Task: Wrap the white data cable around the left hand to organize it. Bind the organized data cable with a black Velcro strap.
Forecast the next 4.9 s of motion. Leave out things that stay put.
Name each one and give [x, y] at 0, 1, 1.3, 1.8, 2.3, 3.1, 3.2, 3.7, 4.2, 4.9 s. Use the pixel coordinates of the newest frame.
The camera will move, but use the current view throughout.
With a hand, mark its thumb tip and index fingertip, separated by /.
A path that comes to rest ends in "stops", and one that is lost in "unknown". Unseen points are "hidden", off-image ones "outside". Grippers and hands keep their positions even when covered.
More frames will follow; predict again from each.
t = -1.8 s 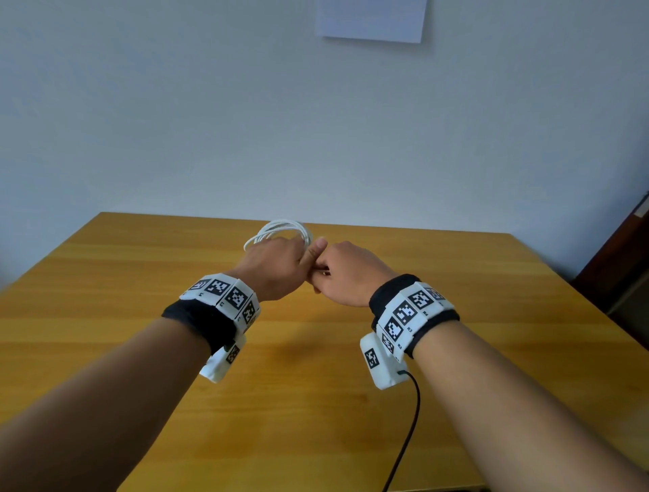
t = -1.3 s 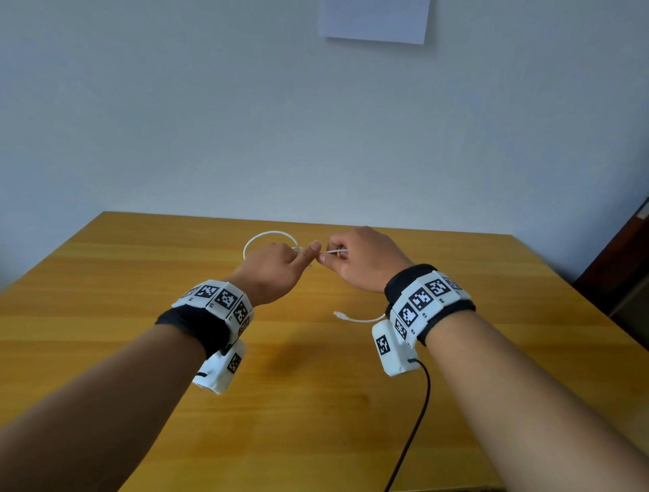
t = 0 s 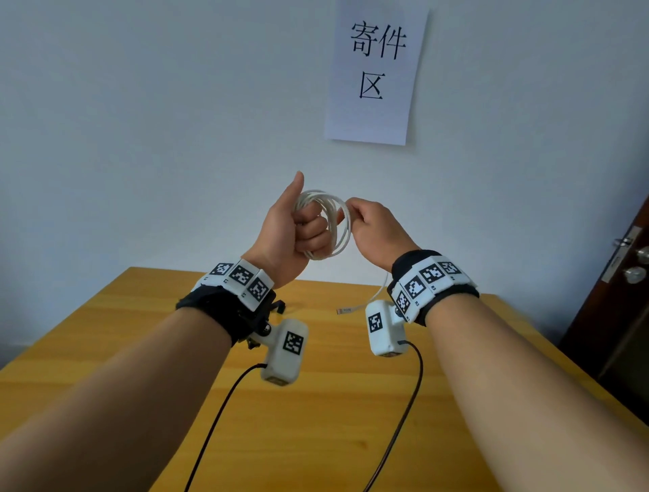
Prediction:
white data cable: [324, 222] [319, 218] [313, 223] [297, 247] [289, 286] [306, 320] [302, 316] [298, 320] [288, 313] [257, 299]
left hand: [303, 177]/[290, 222] [343, 219]/[340, 250] [344, 231]/[329, 258] [323, 265]/[305, 283] [324, 300]/[289, 320] [307, 312]/[287, 306] [305, 307]/[286, 305] [293, 301]/[294, 310] [278, 297]/[286, 308] [243, 285]/[251, 294]
right hand: [351, 209]/[339, 225] [324, 275]/[324, 281] [324, 291]/[321, 295] [322, 304]/[308, 303] [319, 294]/[321, 294] [309, 293]/[300, 302] [308, 289]/[300, 306] [303, 300]/[296, 305] [293, 294]/[288, 304] [283, 311]/[265, 310]

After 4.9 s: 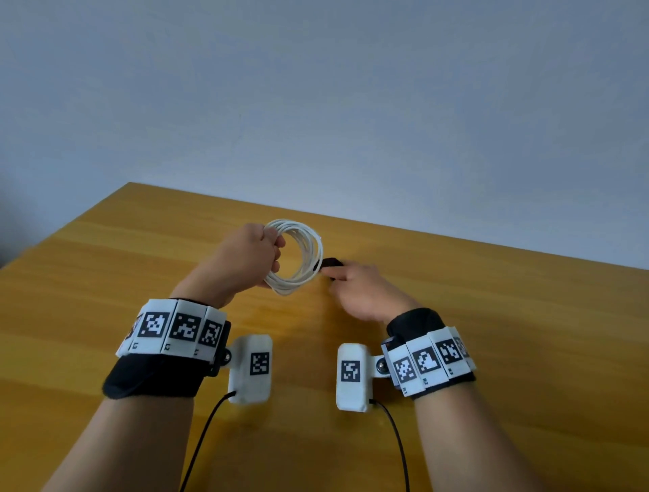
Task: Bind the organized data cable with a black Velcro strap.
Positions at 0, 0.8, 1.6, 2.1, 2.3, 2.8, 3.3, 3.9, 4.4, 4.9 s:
white data cable: [294, 257] [331, 267] [347, 261] [345, 255] [335, 245] [331, 244] [332, 235] [341, 256] [342, 259] [339, 269]
black Velcro strap: [331, 264] [386, 230] [365, 244] [361, 239] [354, 221] [339, 212] [338, 212] [347, 227] [353, 232] [350, 237]
left hand: [271, 231]/[285, 248] [317, 233]/[323, 260] [330, 240]/[347, 228] [331, 229]/[346, 219] [321, 214]/[327, 219] [323, 198]/[323, 213] [317, 196]/[321, 210] [331, 219]/[330, 237] [330, 235]/[343, 248] [333, 238]/[337, 257]
right hand: [335, 278]/[306, 270] [378, 237]/[373, 185] [356, 256]/[338, 223] [353, 256]/[340, 223] [359, 234]/[354, 197] [350, 234]/[339, 225] [341, 231]/[357, 220] [342, 233]/[365, 221] [344, 242]/[336, 235] [337, 247]/[352, 263]

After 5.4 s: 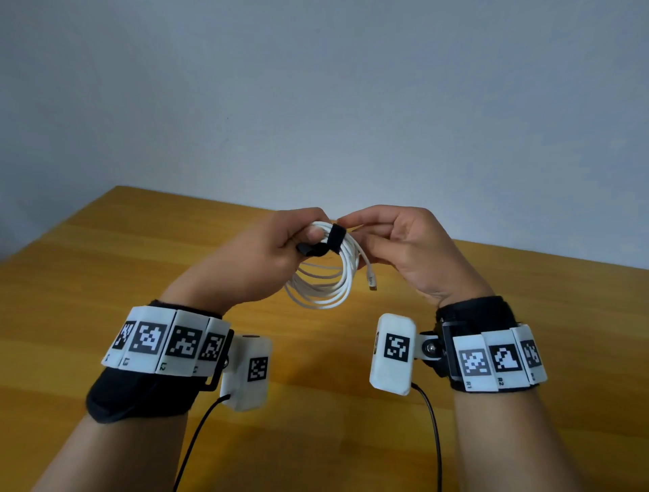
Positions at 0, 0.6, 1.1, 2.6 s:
white data cable: [324, 268] [335, 277] [327, 278] [357, 261]
black Velcro strap: [332, 240] [345, 253] [336, 254] [356, 236]
left hand: [323, 226]/[322, 252] [341, 235]/[335, 265] [327, 236]/[321, 264] [310, 214]/[319, 227]
right hand: [351, 237]/[340, 225] [348, 243]/[355, 231] [342, 234]/[366, 217] [372, 251]/[367, 234]

